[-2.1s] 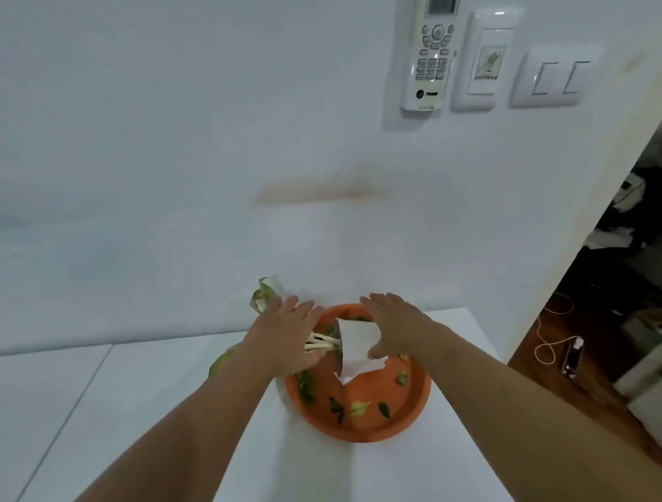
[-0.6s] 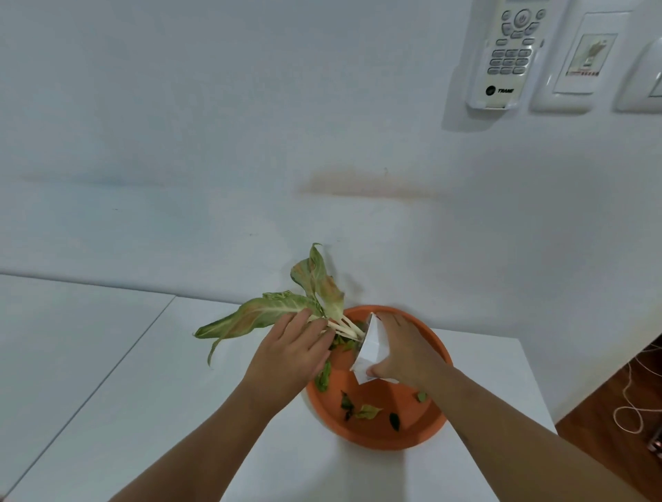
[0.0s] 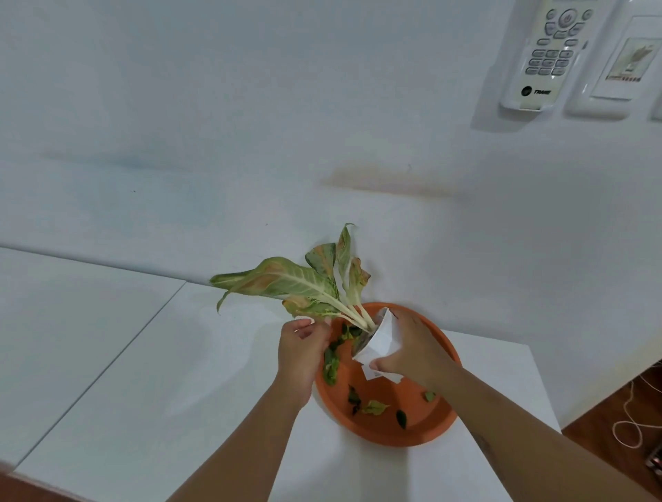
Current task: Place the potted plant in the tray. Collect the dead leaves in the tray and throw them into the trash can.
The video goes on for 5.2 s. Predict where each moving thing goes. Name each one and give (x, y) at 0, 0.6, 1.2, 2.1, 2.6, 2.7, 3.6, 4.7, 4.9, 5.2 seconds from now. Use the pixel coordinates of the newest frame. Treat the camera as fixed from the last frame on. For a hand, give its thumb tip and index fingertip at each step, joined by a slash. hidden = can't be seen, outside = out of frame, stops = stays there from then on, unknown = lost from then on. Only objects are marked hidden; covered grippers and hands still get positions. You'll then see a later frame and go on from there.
potted plant in white pot: (352, 319) (371, 314) (401, 320) stops
small bunch of dead leaves: (331, 365) (331, 365) (331, 365) (343, 381) (350, 389) (346, 388) (348, 395) (354, 395) stops
small bunch of green and yellow leaves: (428, 395) hidden hidden hidden (399, 398) (394, 397) (376, 414) (381, 403) stops
left hand: (331, 318)/(315, 320) (367, 296)/(368, 294) (410, 315)/(406, 312) (369, 394)/(360, 354) (357, 381)/(362, 376) (344, 373)/(349, 367) (335, 389)/(354, 377) (356, 391)/(360, 391) (351, 389)/(354, 388) (352, 408)/(360, 388)
right hand: (366, 367)/(382, 317) (373, 367)/(392, 325) (370, 372)/(399, 340) (396, 391)/(413, 363) (397, 397)/(400, 383) (387, 400)/(397, 379) (372, 413)/(375, 388) (386, 405)/(378, 394) (389, 405)/(375, 390) (366, 411)/(372, 384)

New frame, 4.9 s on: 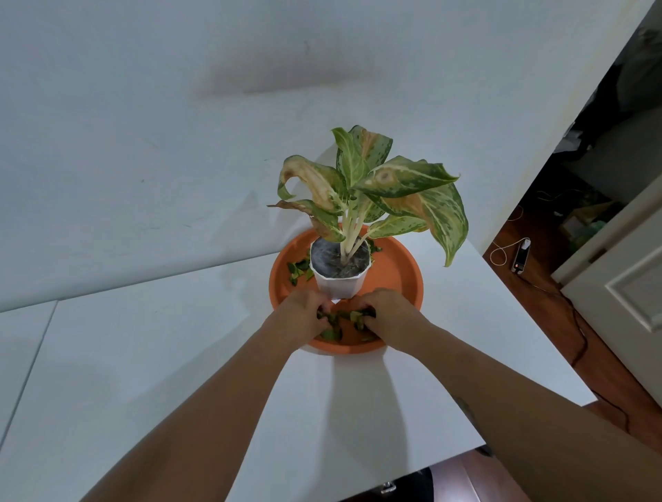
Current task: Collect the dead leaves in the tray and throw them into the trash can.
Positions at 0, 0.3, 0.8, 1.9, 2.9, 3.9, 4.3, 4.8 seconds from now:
small bunch of dead leaves: (329, 324) (330, 319) (328, 319) (322, 313) (371, 313) (510, 289) (519, 317) (482, 384)
small bunch of green and yellow leaves: (361, 318) (357, 317) (358, 318) (373, 319) (415, 280) (546, 285) (546, 305) (503, 371)
left hand: (325, 319)/(327, 317) (334, 334)/(332, 314) (334, 337)/(337, 313) (320, 316)/(322, 315) (401, 294)/(401, 288) (563, 267)/(557, 264) (569, 297)/(563, 293) (507, 364)/(505, 360)
right hand: (366, 315)/(347, 309) (349, 330)/(342, 304) (350, 321)/(342, 311) (369, 306)/(364, 310) (434, 270)/(436, 272) (581, 268)/(571, 269) (583, 287)/(573, 290) (519, 354)/(519, 353)

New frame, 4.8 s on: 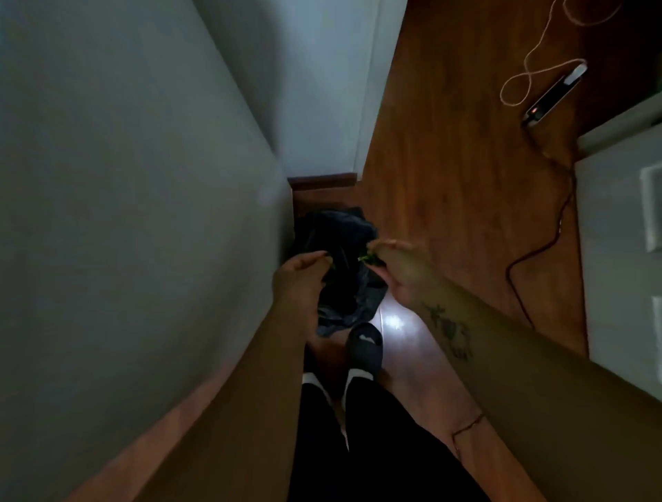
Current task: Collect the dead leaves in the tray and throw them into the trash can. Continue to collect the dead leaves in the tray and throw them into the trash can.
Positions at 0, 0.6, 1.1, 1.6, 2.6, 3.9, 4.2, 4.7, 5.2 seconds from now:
small bunch of green and yellow leaves: (369, 258) (337, 270) (337, 270) (337, 270) hidden hidden hidden hidden hidden
left hand: (330, 259)/(330, 253) (320, 261)/(319, 259) (316, 175)/(316, 173) unknown
right hand: (368, 247)/(367, 246) (359, 252)/(358, 247) (380, 174)/(377, 166) unknown

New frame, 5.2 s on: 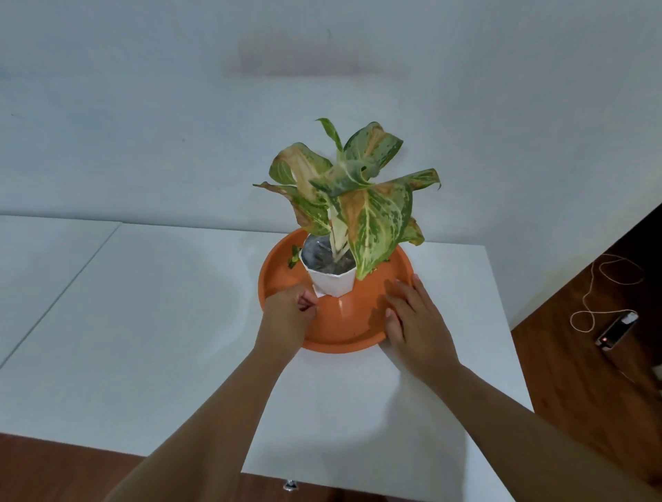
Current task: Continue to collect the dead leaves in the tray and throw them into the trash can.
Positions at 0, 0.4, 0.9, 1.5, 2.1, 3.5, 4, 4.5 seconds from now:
round orange tray: (336, 290) (338, 297) (338, 294) (345, 297) (338, 307) (348, 307) stops
clump of green leaf scraps: (375, 264) (375, 264) (375, 264) (375, 264) (375, 264) (380, 339) (367, 345) (368, 350)
clump of dark green leaf scraps: (388, 268) (388, 268) (388, 268) (388, 268) (388, 268) (396, 317) (396, 330) (390, 336)
left hand: (313, 309)/(320, 306) (298, 299)/(303, 298) (313, 327)/(320, 326) (321, 346)/(331, 343) (338, 341)/(340, 339) (374, 344)/(370, 323) (357, 347)/(349, 332) (377, 320)/(344, 316)
right hand: (395, 309)/(388, 301) (364, 344)/(373, 332) (392, 338)/(393, 318) (399, 352)/(397, 322) (404, 359)/(395, 330) (398, 333)/(382, 305) (392, 326)/(386, 294) (390, 340)/(382, 328)

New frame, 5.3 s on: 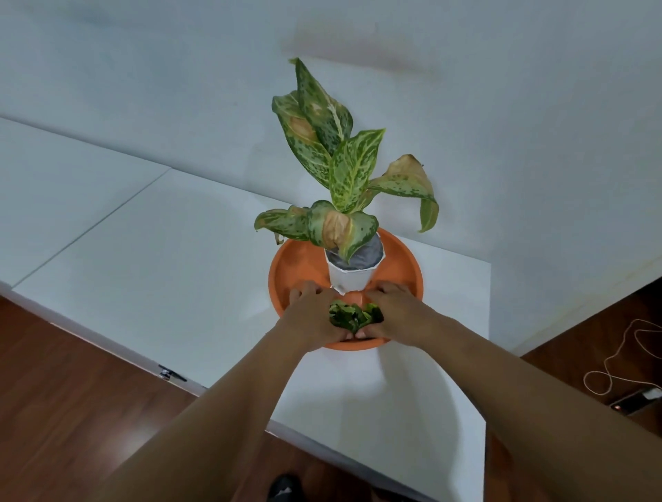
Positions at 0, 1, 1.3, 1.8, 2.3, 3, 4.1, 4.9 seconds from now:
clump of green leaf scraps: (344, 315) (338, 316) (341, 302) (339, 289) (345, 305) (348, 299) (500, 392) (430, 460)
clump of dark green leaf scraps: (369, 314) (360, 312) (370, 302) (372, 288) (380, 304) (385, 300) (524, 394) (433, 462)
left hand: (350, 333)/(341, 293) (323, 311)/(334, 306) (324, 299)/(331, 291) (335, 291)/(337, 284) (323, 292)/(335, 286) (342, 295)/(346, 287) (557, 410)/(553, 402) (455, 465)/(450, 455)
right hand: (357, 334)/(363, 294) (359, 314)/(349, 312) (371, 298)/(361, 291) (366, 288)/(363, 282) (376, 302)/(371, 294) (383, 301)/(380, 292) (586, 415)/(577, 408) (476, 469)/(474, 458)

